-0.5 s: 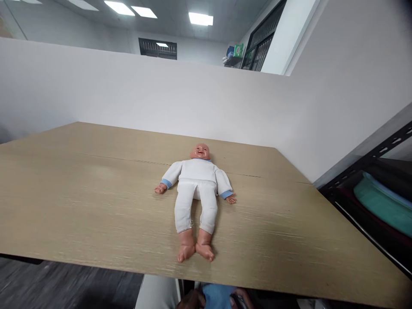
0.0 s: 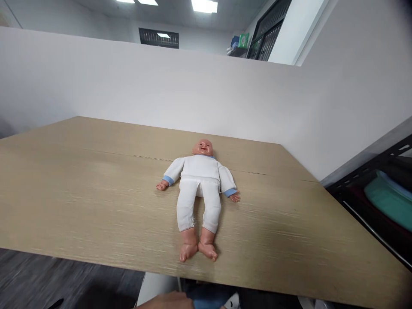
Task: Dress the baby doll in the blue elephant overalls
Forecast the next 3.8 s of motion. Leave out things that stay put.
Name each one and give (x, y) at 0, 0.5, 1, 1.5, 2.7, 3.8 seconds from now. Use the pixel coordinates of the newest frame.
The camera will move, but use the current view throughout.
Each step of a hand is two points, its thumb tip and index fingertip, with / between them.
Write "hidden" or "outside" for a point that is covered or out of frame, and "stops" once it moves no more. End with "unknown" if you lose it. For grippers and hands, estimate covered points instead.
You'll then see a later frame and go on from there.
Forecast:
blue elephant overalls: hidden (216, 245) (202, 182) (201, 171) (207, 169) (211, 161)

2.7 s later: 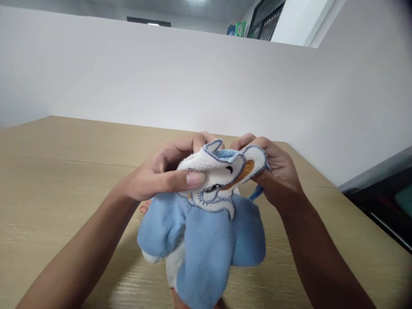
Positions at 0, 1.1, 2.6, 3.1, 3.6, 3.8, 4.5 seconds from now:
blue elephant overalls: (207, 219) (214, 199) (206, 216) (216, 212) (221, 242) (216, 298) (201, 283)
left hand: (210, 183)/(201, 168) (203, 149)/(195, 132) (199, 198)/(197, 194) (207, 202)/(200, 198) (195, 263)/(202, 245) outside (185, 266)/(186, 260)
right hand: (242, 168)/(240, 164) (250, 194)/(252, 177) (237, 255)/(222, 234) unknown

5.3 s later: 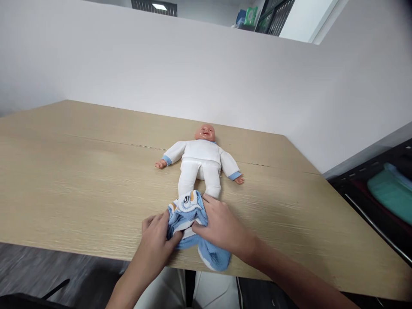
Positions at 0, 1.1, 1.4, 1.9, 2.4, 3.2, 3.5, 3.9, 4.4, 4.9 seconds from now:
blue elephant overalls: (195, 227) (197, 202) (203, 203) (208, 208) (212, 207) (214, 204) (214, 202) (212, 199) (213, 204) (209, 220)
left hand: (180, 228)/(179, 223) (177, 192)/(180, 183) (189, 198)/(183, 166) (213, 198)/(213, 188) (215, 201)/(223, 199) (207, 213)/(215, 209) unknown
right hand: (195, 221)/(194, 213) (203, 206)/(198, 184) (214, 197)/(208, 182) (221, 196)/(214, 192) (228, 196)/(215, 195) (234, 199)/(227, 202) (236, 204)/(225, 208) (234, 208)/(221, 197) (224, 200)/(218, 190) (222, 228)/(223, 216)

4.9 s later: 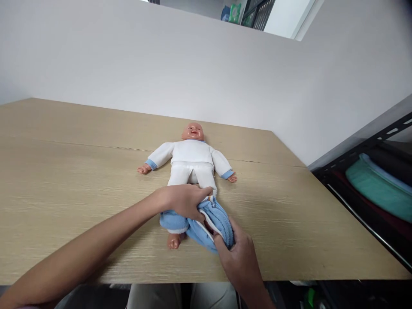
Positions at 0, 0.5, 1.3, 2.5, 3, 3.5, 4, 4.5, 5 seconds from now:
blue elephant overalls: (203, 224) (203, 225) (203, 211) (194, 199) (191, 193) (192, 194) (194, 192) (189, 191) (188, 195)
left hand: (204, 222)/(210, 196) (201, 224)/(212, 201) (199, 213)/(210, 197) (180, 180)/(185, 177) (182, 163)/(176, 168) (174, 169)/(175, 172) (175, 164)/(177, 165) (174, 162)/(173, 168) (169, 175)/(168, 175)
right hand: (216, 232)/(217, 217) (223, 228)/(221, 218) (219, 218)/(226, 203) (216, 180)/(213, 183) (213, 171)/(214, 177) (211, 176)/(208, 179) (214, 169)/(211, 168) (210, 165)/(205, 166) (212, 184)/(209, 178)

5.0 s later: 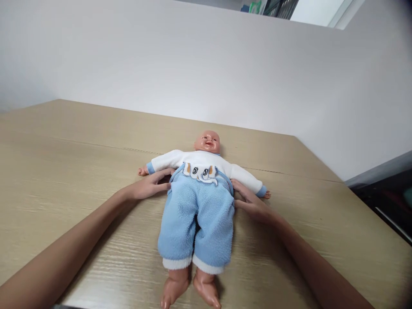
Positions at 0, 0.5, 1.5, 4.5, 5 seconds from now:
blue elephant overalls: (198, 209) (197, 206) (199, 199) hidden hidden
left hand: (178, 185)/(177, 183) (181, 173)/(183, 168) (183, 170)/(185, 166) unknown
right hand: (227, 198)/(223, 190) (227, 187)/(224, 183) (230, 181)/(221, 188) unknown

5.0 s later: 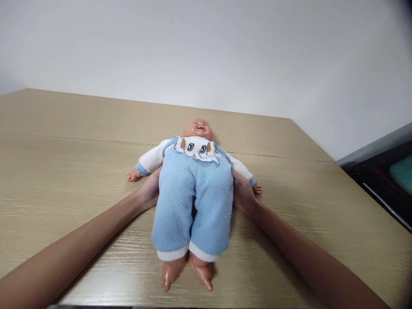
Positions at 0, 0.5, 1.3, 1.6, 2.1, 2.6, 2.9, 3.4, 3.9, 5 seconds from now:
baby doll in white top: hidden (196, 166) (194, 172) (194, 172) (194, 172) (198, 174) (199, 176) (195, 175) stops
blue elephant overalls: hidden (195, 189) (192, 194) (192, 195) (194, 196) (194, 198) (195, 199) (191, 197) (194, 198) (194, 197)

